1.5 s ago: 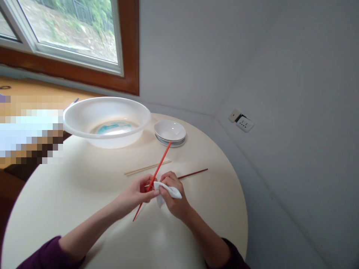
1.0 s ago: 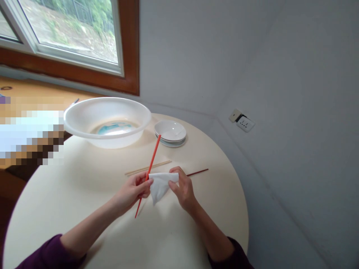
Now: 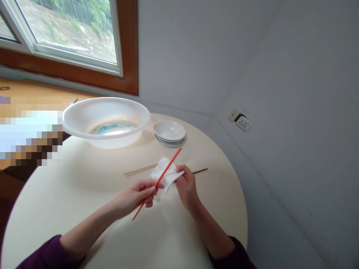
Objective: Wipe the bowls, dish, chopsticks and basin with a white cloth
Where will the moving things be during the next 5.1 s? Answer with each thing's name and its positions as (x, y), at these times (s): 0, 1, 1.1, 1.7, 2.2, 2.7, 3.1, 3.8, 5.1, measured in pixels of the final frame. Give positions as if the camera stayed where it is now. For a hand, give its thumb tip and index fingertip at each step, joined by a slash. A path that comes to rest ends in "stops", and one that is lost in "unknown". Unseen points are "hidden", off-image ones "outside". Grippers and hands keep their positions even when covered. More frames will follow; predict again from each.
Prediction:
white cloth: (167, 173) (161, 185) (161, 187) (161, 187) (162, 186) (162, 185) (166, 182) (169, 179) (180, 168)
red chopstick: (157, 184) (162, 190) (162, 191) (161, 191) (163, 190) (164, 189) stops
left hand: (159, 188)/(163, 190) (161, 202)/(154, 210) (159, 204)/(152, 211) (161, 201)/(155, 206) (160, 199)/(159, 202) (157, 202)/(160, 201) (161, 195)/(156, 200) (160, 194)/(154, 200) (160, 192)/(154, 199)
right hand: (175, 175)/(178, 174) (159, 196)/(163, 187) (158, 196)/(162, 190) (159, 195)/(162, 189) (160, 194)/(163, 187) (159, 193)/(164, 187) (163, 189)/(167, 185) (166, 185)/(170, 184) (177, 173)/(179, 174)

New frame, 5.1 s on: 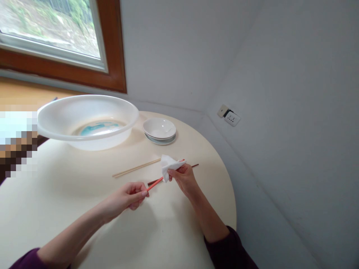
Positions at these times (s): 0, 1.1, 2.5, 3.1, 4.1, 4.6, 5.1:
white cloth: (170, 166) (178, 160) (182, 158) (184, 156) (186, 159) (186, 163) (190, 168)
right hand: (167, 171)/(170, 172) (176, 163)/(179, 164) (182, 160)/(183, 160) (184, 158)/(186, 159) (188, 157)/(188, 156) (189, 158)/(188, 156) (191, 160)/(190, 164)

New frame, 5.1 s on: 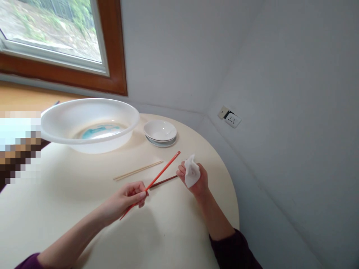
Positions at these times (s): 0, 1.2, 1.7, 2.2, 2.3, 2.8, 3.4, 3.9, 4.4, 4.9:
white cloth: (191, 171) (161, 200) (170, 197) (190, 185) (192, 182) (195, 175) (196, 173) stops
red chopstick: (150, 185) (136, 183) (134, 186) (153, 182) (155, 180) (159, 177) stops
left hand: (147, 192)/(143, 199) (145, 190)/(142, 193) (147, 192)/(145, 193) (135, 178)/(135, 180) (132, 175)/(133, 178) (128, 173)/(131, 174) (124, 171)/(133, 171) (121, 170)/(133, 171) (119, 171)/(132, 172) (116, 177)/(131, 175)
right hand: (192, 163)/(191, 166) (157, 212)/(159, 208) (165, 205)/(175, 196) (184, 189)/(192, 185) (185, 185)/(194, 183) (188, 177)/(196, 177) (189, 177)/(197, 176) stops

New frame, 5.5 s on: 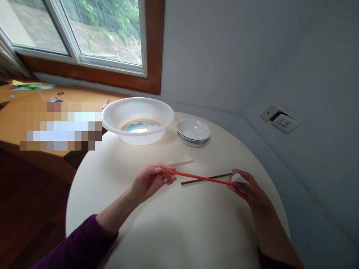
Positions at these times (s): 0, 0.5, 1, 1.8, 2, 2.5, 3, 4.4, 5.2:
white cloth: (239, 179) (239, 178) (240, 178) (240, 178) (241, 176) (243, 167) (246, 168) (245, 170) (242, 171)
red chopstick: (199, 177) (198, 177) (198, 178) (199, 179) (199, 176) (205, 176) (207, 178) (207, 181) (208, 182)
left hand: (162, 169)/(174, 169) (162, 170)/(173, 170) (163, 171)/(171, 171) (163, 173)/(170, 173) (165, 171)/(171, 171) (182, 180)/(178, 183) (180, 184)/(180, 184) (180, 188)/(179, 190) (182, 187)/(181, 192)
right hand: (232, 182)/(236, 185) (232, 182)/(236, 185) (232, 182)/(236, 184) (233, 181)/(238, 183) (232, 178)/(237, 180) (235, 166)/(241, 170) (238, 168)/(243, 172) (238, 170)/(243, 174) (235, 172)/(239, 175)

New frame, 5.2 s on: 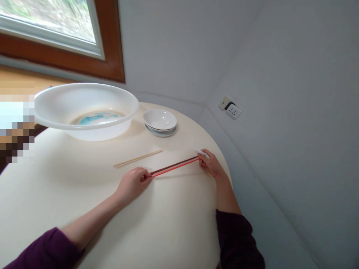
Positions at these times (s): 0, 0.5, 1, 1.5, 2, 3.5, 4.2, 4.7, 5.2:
white cloth: (202, 153) (206, 152) (208, 150) (205, 154) (206, 151) hidden (193, 155) (162, 159) (157, 160)
light wooden chopstick: (137, 158) (137, 158) (137, 158) (137, 158) (136, 159) (139, 158) (140, 150) (158, 161) (157, 165)
left hand: (149, 177)/(149, 182) (149, 177)/(148, 184) (149, 177)/(148, 183) (133, 161)/(133, 165) (127, 162)/(128, 162) (125, 166)/(130, 167) (124, 158)/(126, 160) (149, 170)/(146, 176) (149, 172)/(145, 180)
right hand: (197, 155)/(200, 157) (201, 152)/(204, 154) (203, 149)/(206, 153) (205, 147)/(206, 152) (211, 147)/(210, 146) unknown

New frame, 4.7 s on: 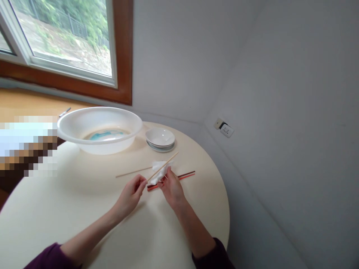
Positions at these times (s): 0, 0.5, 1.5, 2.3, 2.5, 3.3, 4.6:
white cloth: (160, 172) (156, 171) (177, 169) (157, 184) (156, 185) (157, 181) (161, 179)
light wooden chopstick: (156, 173) (156, 176) (144, 172) (131, 172) (134, 175) (147, 178) (152, 187)
left hand: (148, 181)/(145, 188) (148, 183)/(144, 191) (132, 169)/(130, 173) (139, 174)/(139, 179) (137, 173)/(136, 181) (143, 181)/(141, 192) (148, 190)/(143, 202)
right hand: (168, 166)/(162, 167) (152, 179)/(151, 180) (167, 171)/(168, 170) (144, 194)/(148, 190) (144, 194)/(148, 194) (148, 189)/(146, 188) (151, 185)/(152, 187)

